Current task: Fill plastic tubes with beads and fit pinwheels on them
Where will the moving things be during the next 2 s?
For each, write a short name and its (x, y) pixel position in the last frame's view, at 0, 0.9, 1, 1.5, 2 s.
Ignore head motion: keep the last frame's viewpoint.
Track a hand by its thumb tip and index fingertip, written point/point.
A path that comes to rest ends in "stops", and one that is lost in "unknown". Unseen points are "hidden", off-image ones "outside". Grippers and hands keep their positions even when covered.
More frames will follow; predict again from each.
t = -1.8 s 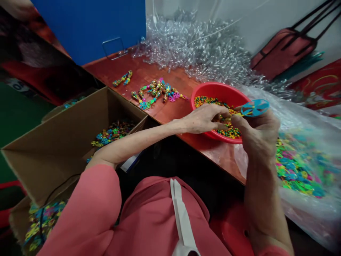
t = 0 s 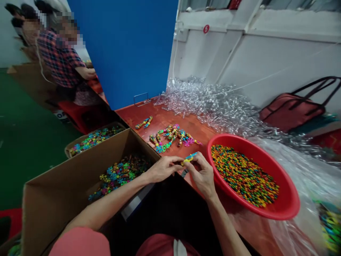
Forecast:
bead-filled tube with blue pinwheel: (186, 161) (180, 136) hidden hidden hidden
pile of bead-filled pinwheel toys: (170, 137) (166, 135) (165, 135) (154, 137) (135, 154)
pair of bead-filled pinwheel toys: (144, 123) (147, 123) (154, 125) hidden hidden
left hand: (185, 168)/(186, 167) (159, 117)/(157, 112) (166, 121)/(166, 116) (158, 131)/(161, 127) (128, 158)/(130, 154)
right hand: (184, 161)/(186, 165) (175, 136)/(180, 131) (170, 136)/(176, 130) (154, 136)/(163, 129) (134, 152)/(135, 145)

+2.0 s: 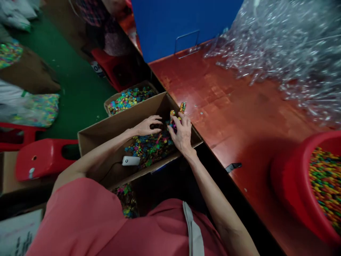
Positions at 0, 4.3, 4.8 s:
left hand: (160, 130)/(162, 125) (210, 146)/(212, 136) (218, 103)/(218, 107)

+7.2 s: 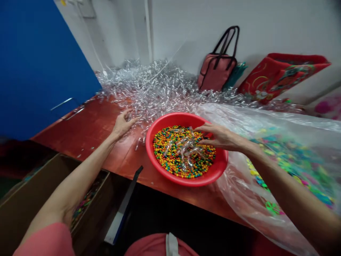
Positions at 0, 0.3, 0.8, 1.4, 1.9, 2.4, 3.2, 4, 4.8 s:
handful of clear plastic tubes: (188, 148) (185, 157) stops
bunch of clear plastic tubes: hidden (111, 133) (124, 132) (160, 124) (180, 132) (170, 125) (170, 147) (161, 126) (159, 125)
bunch of clear plastic tubes: hidden hidden hidden hidden hidden (184, 132) (182, 140) (202, 119) (180, 145)
right hand: (198, 143)/(192, 133) (158, 135)/(155, 136) (133, 140)/(133, 141) (181, 131)/(181, 131) (182, 147)/(182, 142) (177, 133)/(173, 130) (180, 143)/(179, 144) (200, 124)/(198, 124) (183, 146)/(181, 148)

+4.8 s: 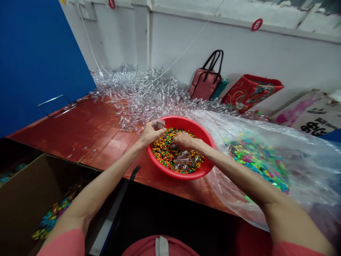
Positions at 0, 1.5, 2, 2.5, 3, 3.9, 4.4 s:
bunch of clear plastic tubes: (159, 125) (173, 123) (164, 121) (172, 148) (183, 138) (172, 129) (181, 135)
bunch of clear plastic tubes: (175, 145) (181, 141) (167, 145) (192, 131) (195, 124) (177, 146) (197, 127)
left hand: (167, 131)/(165, 127) (172, 132)/(172, 129) (162, 129)/(163, 128) (164, 152)/(167, 150) (189, 142)/(189, 141) (170, 133)/(172, 132) (188, 142)/(187, 138)
right hand: (178, 146)/(176, 148) (182, 147)/(179, 146) (171, 153)/(164, 152) (184, 136)/(182, 131) (188, 127)/(186, 126) (177, 155)/(169, 154) (190, 132)/(187, 129)

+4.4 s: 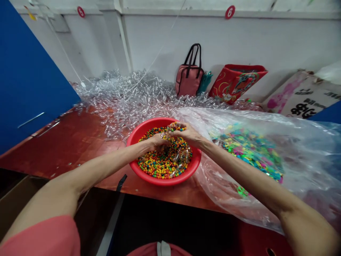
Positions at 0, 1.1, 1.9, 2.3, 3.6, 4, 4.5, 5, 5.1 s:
bunch of clear plastic tubes: (166, 137) hidden (150, 123) (152, 120) (164, 130) (150, 126) (152, 124) (154, 123) (150, 123)
bunch of clear plastic tubes: (177, 128) (177, 134) (161, 146) (155, 150) (174, 142) (159, 141) (172, 145) (169, 130) (163, 136)
right hand: (170, 134)/(169, 131) (169, 142)/(165, 139) unknown

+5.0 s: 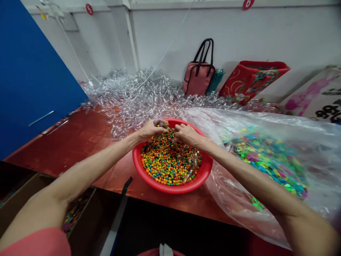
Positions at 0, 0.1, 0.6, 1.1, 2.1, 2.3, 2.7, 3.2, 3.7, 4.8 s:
bunch of clear plastic tubes: (161, 124) (157, 125) (161, 127) (174, 131) (175, 129) (171, 125) (157, 132) (165, 146) (155, 132) (148, 136)
bunch of clear plastic tubes: (176, 132) (170, 138) (176, 153) (193, 131) (188, 133) (182, 137) (164, 153) (178, 150) (169, 153) (164, 142)
left hand: (168, 132)/(168, 127) (164, 132)/(164, 128) (167, 134)/(166, 129) (178, 136)/(176, 133) (172, 133)/(175, 131) (172, 130)/(173, 127) (159, 141)/(159, 137) (161, 151)/(165, 152) (162, 140)/(162, 137) (153, 125)/(151, 126)
right hand: (174, 141)/(174, 140) (170, 143)/(171, 144) (174, 161)/(170, 161) (187, 138)/(185, 135) (181, 139)/(182, 138) (178, 144)/(178, 144) (165, 160)/(166, 164) (173, 160)/(165, 154) (170, 160)/(166, 160) (164, 149)/(166, 147)

